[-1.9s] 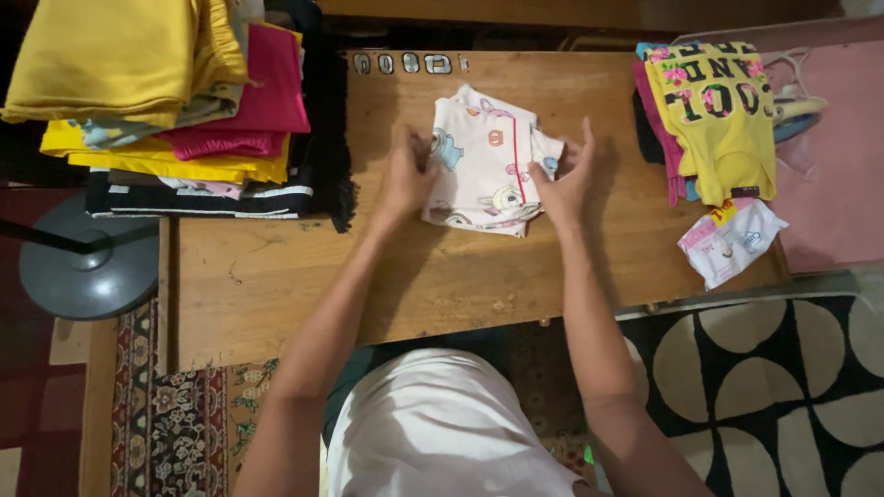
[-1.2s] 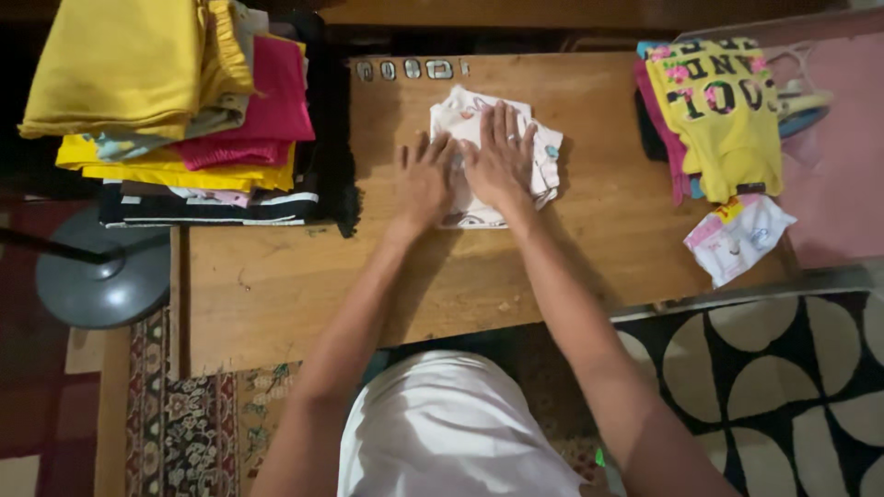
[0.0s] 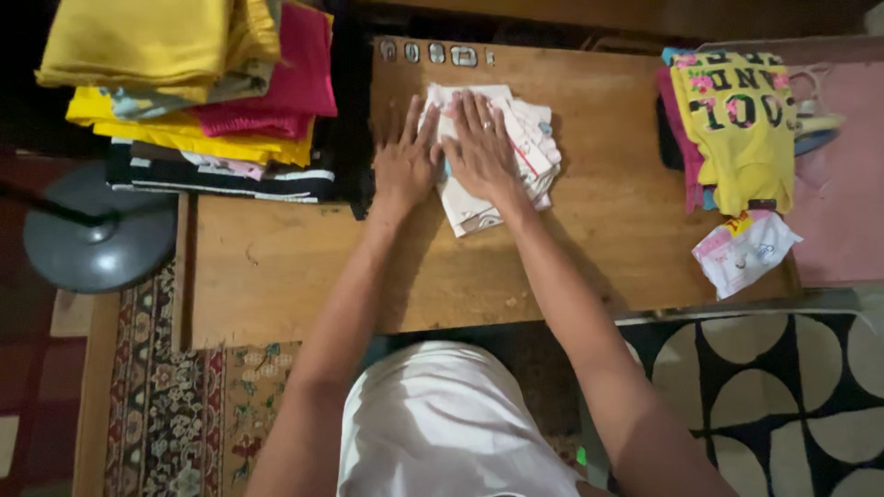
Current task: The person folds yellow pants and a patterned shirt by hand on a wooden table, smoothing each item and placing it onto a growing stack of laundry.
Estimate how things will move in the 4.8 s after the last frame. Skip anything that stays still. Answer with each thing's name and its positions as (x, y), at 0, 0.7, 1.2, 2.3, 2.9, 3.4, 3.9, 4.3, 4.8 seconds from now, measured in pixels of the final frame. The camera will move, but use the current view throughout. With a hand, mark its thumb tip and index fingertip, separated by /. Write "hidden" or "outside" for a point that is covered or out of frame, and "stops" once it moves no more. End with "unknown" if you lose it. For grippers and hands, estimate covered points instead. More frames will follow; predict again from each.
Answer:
pale pink cartoon-patterned shirt: (486, 156) (477, 144) (477, 150) (461, 171) stops
left hand: (438, 147)/(434, 107) (425, 127)/(424, 102) (489, 178)/(478, 135) (450, 147)/(430, 105) (443, 158)/(432, 120) (455, 155)/(436, 114) (498, 190)/(499, 153) (447, 146)/(438, 107) (488, 174)/(487, 136)
right hand: (446, 141)/(460, 98) (420, 193)/(429, 137) (477, 131)/(471, 105) (506, 170)/(516, 127) (488, 191)/(484, 158) (495, 188)/(487, 153) (505, 182)/(523, 133) (502, 179)/(516, 137) (504, 177)/(517, 138)

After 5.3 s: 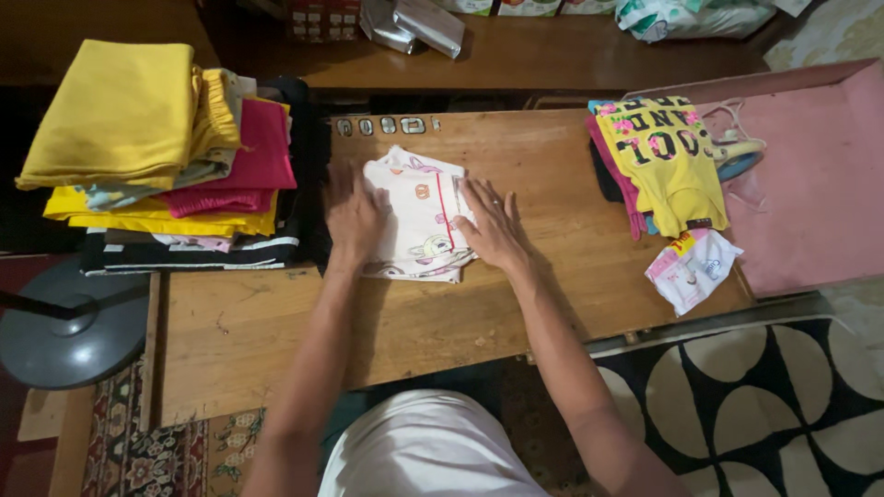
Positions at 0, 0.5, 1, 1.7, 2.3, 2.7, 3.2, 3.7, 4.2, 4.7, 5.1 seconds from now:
pale pink cartoon-patterned shirt: (416, 217) (413, 220) (419, 210) (429, 213) (428, 210) (432, 204) (429, 204) (425, 207) (428, 235) (427, 219) (427, 224)
left hand: (381, 189)/(357, 155) (349, 243)/(366, 211) (389, 201)/(383, 192) (388, 194)/(350, 159) (382, 205)/(374, 162) (397, 204)/(385, 170) (406, 254)/(373, 170) (407, 257)/(361, 169) (403, 260)/(387, 192) (431, 199)/(424, 171) (391, 197)/(370, 166)
right hand: (458, 218)/(468, 179) (450, 229)/(464, 186) (469, 228)/(456, 202) (496, 179)/(523, 152) (445, 215)/(452, 183) (394, 192)/(401, 160) (404, 174)/(421, 145) (414, 184)/(419, 153) (448, 203)/(443, 175) (457, 195)/(461, 165) (443, 196)/(452, 167)

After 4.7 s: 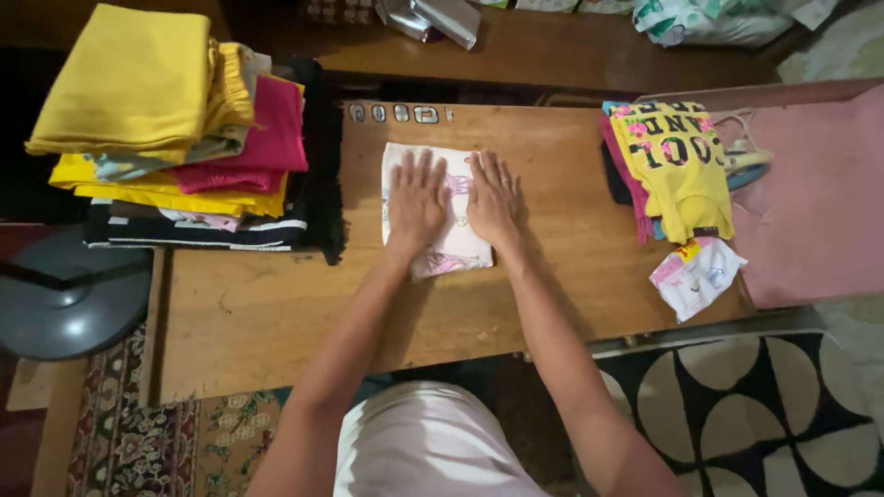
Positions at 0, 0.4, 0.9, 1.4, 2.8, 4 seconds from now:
left hand: (445, 187)/(440, 159) (406, 183)/(386, 151) (397, 180)/(383, 149) (395, 178)/(382, 149) (397, 184)/(384, 153) (465, 184)/(461, 152)
right hand: (471, 184)/(477, 154) (459, 185)/(469, 156) (435, 179)/(439, 150) (402, 172)/(402, 147) (457, 247)/(465, 208) (481, 201)/(492, 166)

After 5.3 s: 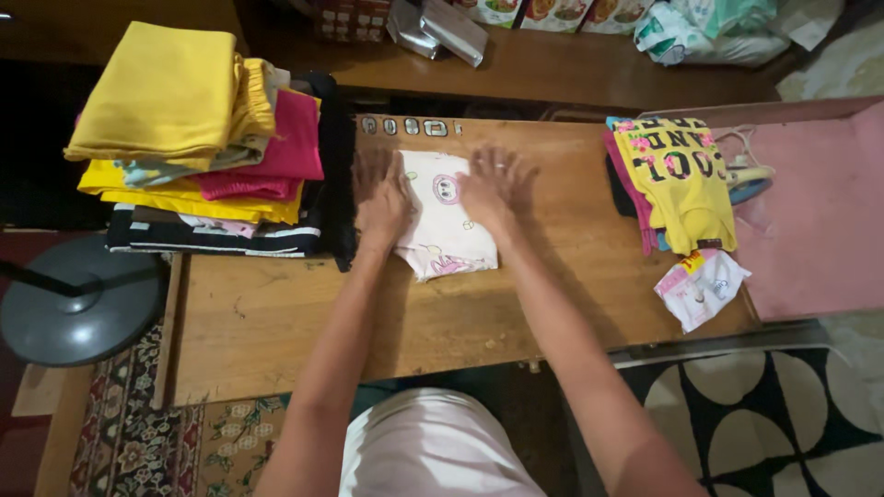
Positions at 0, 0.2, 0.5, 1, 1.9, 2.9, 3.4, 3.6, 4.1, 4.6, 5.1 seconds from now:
left hand: (402, 177)/(395, 152) (402, 175)/(395, 151) (401, 176)/(394, 149) (403, 175)/(396, 150) (509, 309)/(504, 257) (462, 201)/(448, 169) (416, 197)/(398, 157) (405, 183)/(399, 154) (407, 181)/(400, 153) (404, 189)/(398, 159) (417, 194)/(413, 165)
right hand: (453, 175)/(466, 151) (420, 188)/(418, 162) (471, 171)/(482, 148) (455, 184)/(460, 157) (488, 194)/(487, 167) (483, 198)/(486, 170) (391, 183)/(397, 155) (410, 181)/(422, 153) (415, 192)/(424, 161) (461, 226)/(482, 191) (403, 181)/(415, 154)

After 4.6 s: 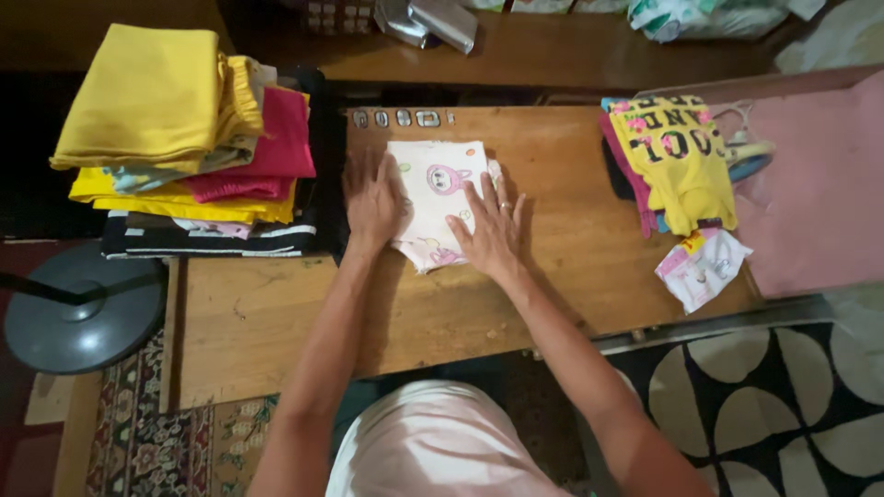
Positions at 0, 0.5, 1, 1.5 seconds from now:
left hand: (391, 184)/(384, 153) (405, 188)/(400, 159) (400, 191)/(394, 160) (407, 188)/(402, 162)
right hand: (450, 219)/(469, 183) (390, 176)/(401, 148) (400, 165)/(424, 138) (427, 173)/(454, 138)

